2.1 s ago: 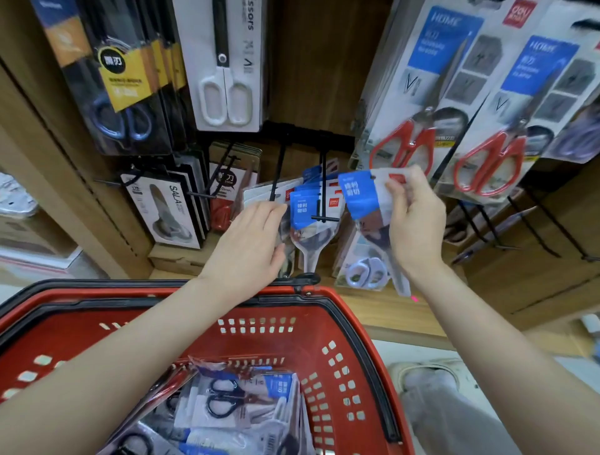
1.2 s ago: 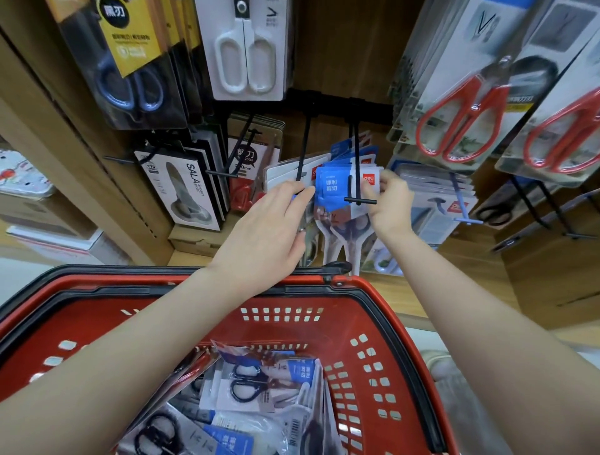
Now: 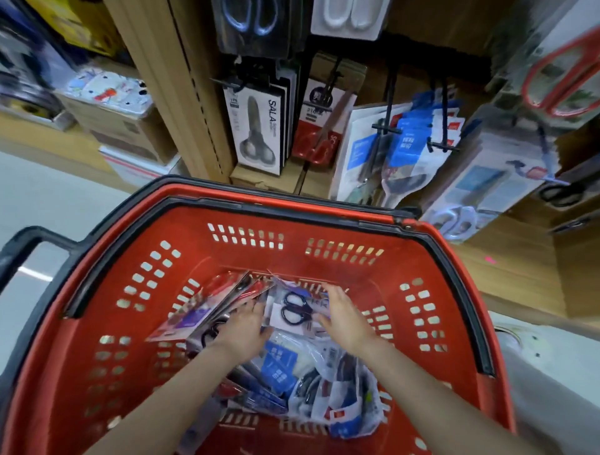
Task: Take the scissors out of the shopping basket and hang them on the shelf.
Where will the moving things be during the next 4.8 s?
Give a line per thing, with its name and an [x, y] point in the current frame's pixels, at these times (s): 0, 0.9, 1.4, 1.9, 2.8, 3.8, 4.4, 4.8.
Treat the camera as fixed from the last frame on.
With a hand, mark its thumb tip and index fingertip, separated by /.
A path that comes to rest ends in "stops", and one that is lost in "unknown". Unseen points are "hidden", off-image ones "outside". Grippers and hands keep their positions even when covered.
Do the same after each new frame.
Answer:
scissors in blue and white tapered pouch: hidden [323, 269] [383, 288] [338, 283] [229, 280] [243, 292] [349, 296] [453, 246]
navy scissors on blue and white card: [302, 312] [287, 306] [287, 315] [291, 316] [297, 318] [347, 289] [461, 268] [487, 319]
left hand: [272, 323]/[266, 298] [297, 322]/[296, 325] [303, 333]/[303, 342] [355, 343]/[328, 273] [233, 285]/[237, 284] [249, 294]/[254, 286] [381, 329]/[378, 306] [466, 283]/[463, 285]
right hand: [314, 310]/[319, 281] [334, 268]/[333, 264] [400, 284]/[393, 274] [334, 304]/[321, 282] [299, 330]/[314, 303] [350, 286]/[357, 282] [482, 276]/[471, 269] [532, 343]/[526, 336]

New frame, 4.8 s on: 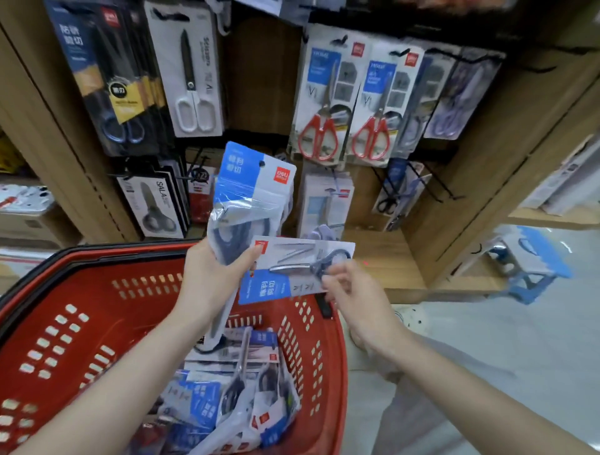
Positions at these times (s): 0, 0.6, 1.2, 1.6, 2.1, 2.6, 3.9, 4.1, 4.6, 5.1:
scissors in blue and white tapered pouch: [242, 225] [292, 210] [363, 202] [365, 211] [362, 214] [366, 208] [300, 224] [284, 216] [284, 213] [274, 211]
navy scissors on blue and white card: [295, 269] [362, 276] [421, 247] [426, 234] [420, 215] [406, 202] stops
left hand: [258, 244]/[254, 244] [298, 218]/[305, 218] [368, 207]/[368, 205] [370, 216]/[370, 215] [368, 216]/[370, 216] [371, 211]/[370, 207] [234, 205]/[238, 185] [236, 209]/[240, 183] [237, 211]/[237, 185] [264, 209]/[261, 203]
right hand: [322, 275]/[322, 274] [357, 244]/[360, 233] [436, 216]/[430, 222] [446, 206]/[442, 211] [432, 191]/[437, 193] [413, 228]/[406, 234] [303, 205]/[301, 210] [286, 195]/[286, 203] [287, 195]/[288, 198] [279, 194]/[277, 194]

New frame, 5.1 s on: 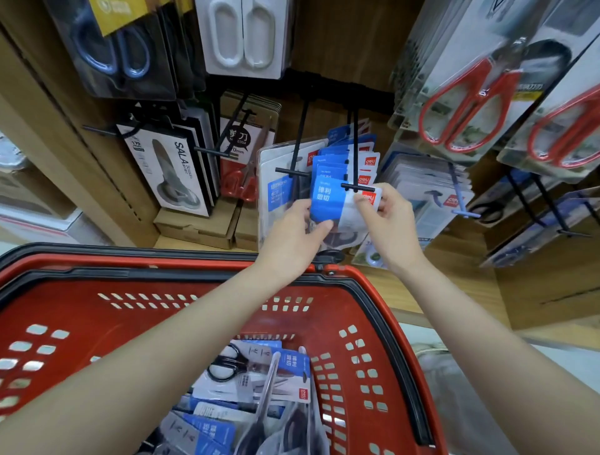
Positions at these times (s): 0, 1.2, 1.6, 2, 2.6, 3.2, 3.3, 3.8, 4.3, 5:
scissors in blue and white tapered pouch: [342, 216] [340, 203] [338, 196] [339, 201] stops
scissors in blue and white tapered pouch: [259, 417] [259, 417] [259, 417] [259, 417] [259, 417] [249, 422] [243, 411] [236, 393] [247, 375] [280, 372]
black scissors on blue and white card: [251, 372] [251, 372] [251, 372] [251, 372] [251, 372] [240, 363] [240, 359] [164, 365] [224, 425] [249, 447]
left hand: [331, 217]/[325, 203] [284, 210]/[294, 165] [283, 216]/[295, 163] [230, 340]/[237, 316] [202, 392]/[198, 355] [217, 369]/[212, 378] [216, 368]/[212, 377] [131, 347]/[129, 354] [162, 364]/[191, 371] [201, 358]/[224, 364]
right hand: [358, 193]/[353, 192] [359, 164]/[369, 166] [361, 167]/[373, 159] [368, 255]/[370, 244] [266, 387]/[283, 360] [256, 362]/[271, 369] [256, 352]/[270, 359] [326, 322]/[336, 336] [321, 415]/[341, 414] [276, 409]/[284, 388]

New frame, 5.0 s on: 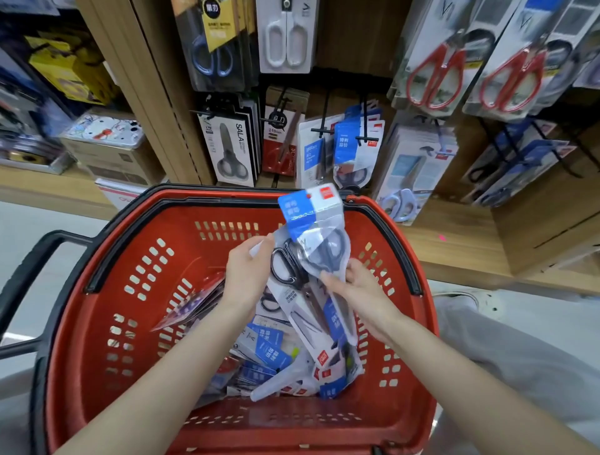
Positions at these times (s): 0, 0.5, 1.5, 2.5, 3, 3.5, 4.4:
scissors in blue and white tapered pouch: [321, 246] [321, 243] [449, 117] [361, 163] [358, 161] stops
black scissors on blue and white card: [302, 300] [302, 308] [310, 245] [304, 248] [297, 250] [311, 236] [387, 242]
left hand: [274, 232]/[286, 241] [305, 240]/[301, 235] [327, 189]/[322, 191] [320, 192]/[318, 187] [311, 189]/[309, 186] [314, 170]/[316, 170] [378, 259]/[384, 243]
right hand: [319, 271]/[322, 267] [316, 255]/[321, 252] [463, 63]/[467, 60] [369, 143]/[367, 144] [369, 139]/[376, 139] [339, 190]/[344, 177] [434, 178]/[446, 175]

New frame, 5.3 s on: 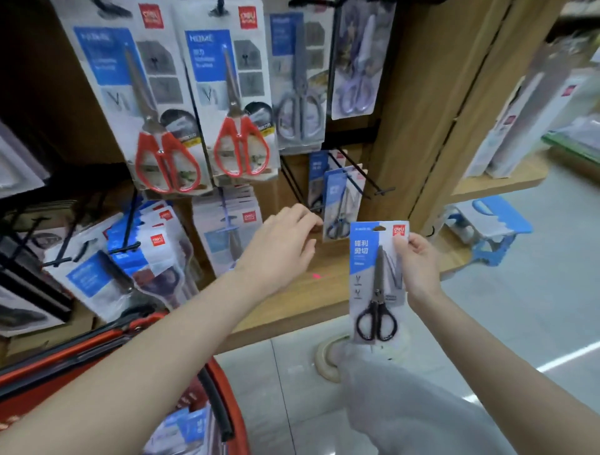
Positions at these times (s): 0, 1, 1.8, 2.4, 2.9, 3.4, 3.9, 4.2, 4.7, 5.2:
black scissors on blue and white card: [378, 281] [355, 219] [340, 212] stops
left hand: [316, 236]/[323, 216] [307, 239]/[315, 203] [138, 384]/[144, 379] outside outside outside outside outside outside outside
right hand: [395, 237]/[390, 242] [368, 187]/[373, 187] [266, 283]/[267, 275] outside outside outside outside [18, 451]/outside [32, 371]/[34, 398] outside/[5, 414]

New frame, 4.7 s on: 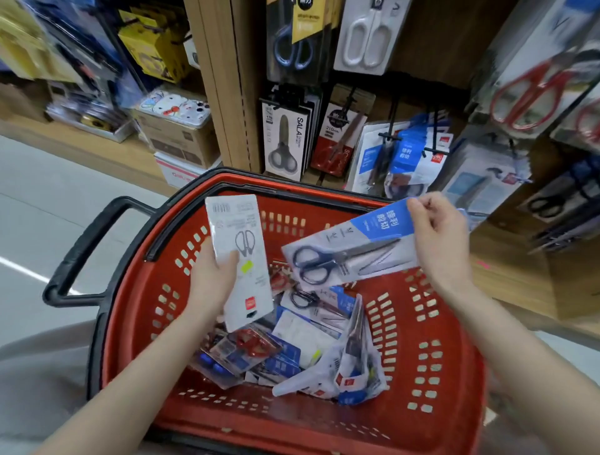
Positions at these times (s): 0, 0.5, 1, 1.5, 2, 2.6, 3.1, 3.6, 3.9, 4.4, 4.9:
red-handled scissors on white card: [240, 261] [328, 246] [400, 224] [568, 213] outside outside [591, 230] [590, 234] outside [522, 219] [510, 212]
navy scissors on blue and white card: [354, 247] [338, 294] [400, 264] outside outside outside [599, 235] outside stops
left hand: [233, 248]/[231, 233] [328, 259]/[337, 257] [412, 251]/[393, 222] [525, 192]/[542, 183] [591, 204]/outside [581, 221]/[586, 220] [566, 213]/[561, 212] [573, 224]/[582, 222] [549, 232]/outside [447, 200]/[451, 188] [455, 184]/[466, 180]
right hand: [408, 199]/[406, 216] [372, 204]/[374, 214] [468, 217]/[479, 209] outside outside outside outside outside/[584, 232] outside/[587, 228] [518, 256]/[512, 226] [507, 185]/[508, 172]

